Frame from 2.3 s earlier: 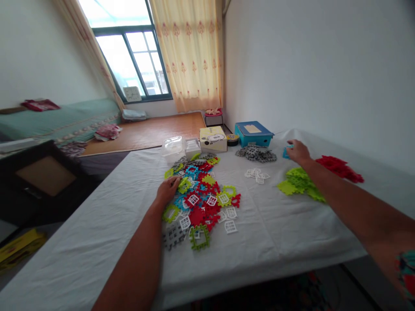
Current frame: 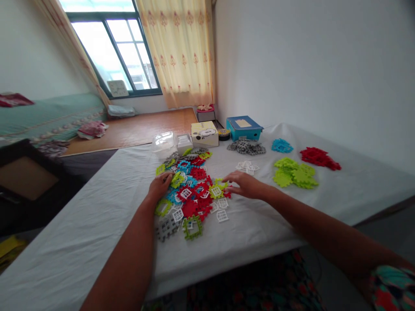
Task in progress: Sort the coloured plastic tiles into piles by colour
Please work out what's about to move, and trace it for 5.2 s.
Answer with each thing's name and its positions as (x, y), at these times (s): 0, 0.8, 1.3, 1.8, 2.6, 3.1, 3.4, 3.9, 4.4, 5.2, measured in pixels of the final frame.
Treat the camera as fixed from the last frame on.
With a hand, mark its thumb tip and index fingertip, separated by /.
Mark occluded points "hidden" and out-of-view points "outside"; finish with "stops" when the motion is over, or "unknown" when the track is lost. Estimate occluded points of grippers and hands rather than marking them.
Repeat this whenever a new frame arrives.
solid lime green tile: (220, 184) (217, 184) (281, 174) (283, 177) (283, 177) (283, 177) (283, 177) (283, 177) (283, 177) hidden
lime green open frame tile: (220, 183) (220, 183) (220, 183) (220, 183) (237, 162) (231, 173) (226, 174) (271, 162) (270, 169) (270, 169)
grey square frame tile: hidden hidden hidden hidden (226, 161) (221, 176) (221, 177) (221, 177) (221, 177) (250, 141)
right hand: (227, 190)/(223, 184) (220, 199)/(210, 197) (281, 167)/(281, 165) (233, 185)/(228, 181) (235, 158)/(232, 157) (232, 169)/(229, 169) (226, 172)/(221, 169) (269, 155)/(269, 158) (231, 173)/(227, 168) (246, 145)/(247, 140)

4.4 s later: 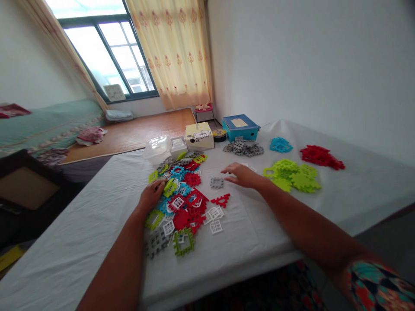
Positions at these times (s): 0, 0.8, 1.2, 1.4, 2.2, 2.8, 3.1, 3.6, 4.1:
grey square frame tile: (217, 183) (246, 143) hidden hidden hidden hidden hidden hidden hidden
red plastic tile: hidden hidden (197, 195) (205, 191) (305, 147) hidden hidden hidden hidden
red open frame tile: hidden hidden hidden hidden (195, 198) (195, 198) (195, 198) (217, 174) (325, 150)
right hand: (227, 178)/(223, 173) (242, 147)/(243, 141) (202, 187)/(203, 186) (202, 190)/(204, 193) (302, 142)/(305, 141) (237, 178)/(232, 174) (198, 207)/(191, 196) (219, 177)/(221, 180) (329, 149)/(327, 147)

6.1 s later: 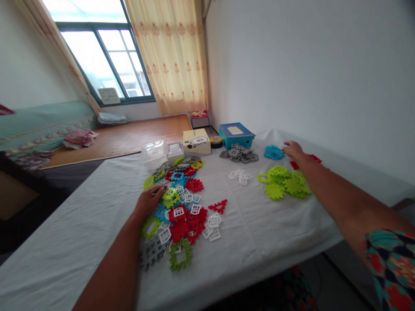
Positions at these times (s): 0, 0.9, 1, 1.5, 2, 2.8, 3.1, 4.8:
lime green patterned tile: (171, 197) (167, 200) (169, 200) (236, 169) (281, 170) hidden hidden hidden
red plastic tile: hidden hidden hidden hidden hidden hidden (199, 217) (302, 161)

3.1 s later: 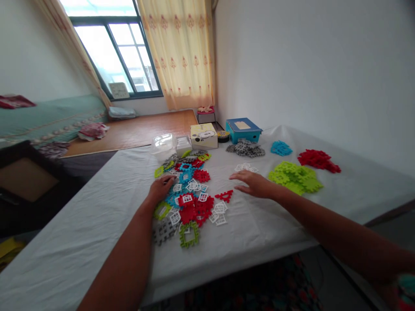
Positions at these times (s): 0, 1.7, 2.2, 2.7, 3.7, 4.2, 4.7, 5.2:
red plastic tile: (206, 204) (310, 156) (313, 155) hidden hidden hidden hidden hidden
red triangular tile: (226, 195) (226, 195) (226, 195) (224, 195) (328, 159) hidden hidden hidden
red plastic tile: hidden hidden hidden hidden hidden (205, 204) (206, 196) (217, 176)
right hand: (237, 186)/(230, 179) (317, 159)/(312, 156) (315, 161)/(310, 160) (228, 195)/(222, 189) (324, 156)/(328, 157) (277, 160)/(274, 155) (209, 206)/(203, 200) (224, 176)/(222, 178)

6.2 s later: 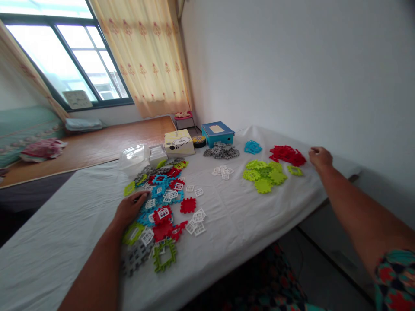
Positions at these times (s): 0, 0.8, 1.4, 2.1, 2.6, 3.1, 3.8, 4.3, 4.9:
solid red square tile: (188, 206) (188, 206) (186, 205) (262, 149) (277, 154) hidden hidden hidden hidden
small lime green tile: (295, 170) (257, 173) hidden hidden hidden hidden hidden hidden hidden
red tile with window opening: (163, 214) (163, 214) (163, 214) (163, 214) (163, 214) (163, 214) (163, 214) (163, 214) (171, 210)
grey lattice tile: (136, 257) (136, 257) (136, 257) (136, 257) (136, 257) (136, 257) (134, 252) (152, 230) (152, 230)
right hand: (307, 148)/(302, 152) (251, 175)/(248, 169) (188, 213)/(189, 208) (268, 148)/(269, 145) (283, 150)/(279, 149) unknown

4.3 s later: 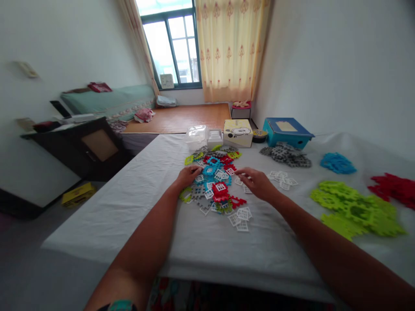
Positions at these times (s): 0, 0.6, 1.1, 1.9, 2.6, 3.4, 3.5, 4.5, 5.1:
red tile with window opening: (220, 189) (222, 191) (233, 188) (244, 178) (245, 176) outside outside hidden hidden
white window tile: (247, 187) (247, 187) (247, 187) (247, 187) (247, 187) (247, 187) (247, 187) (271, 173) hidden
right hand: (239, 178)/(233, 176) (227, 199)/(225, 197) (239, 180)/(235, 179) (237, 183)/(236, 178) (240, 181)/(239, 176) (412, 185)/outside (406, 182)/outside (273, 169)/(269, 166) (245, 187)/(241, 185)

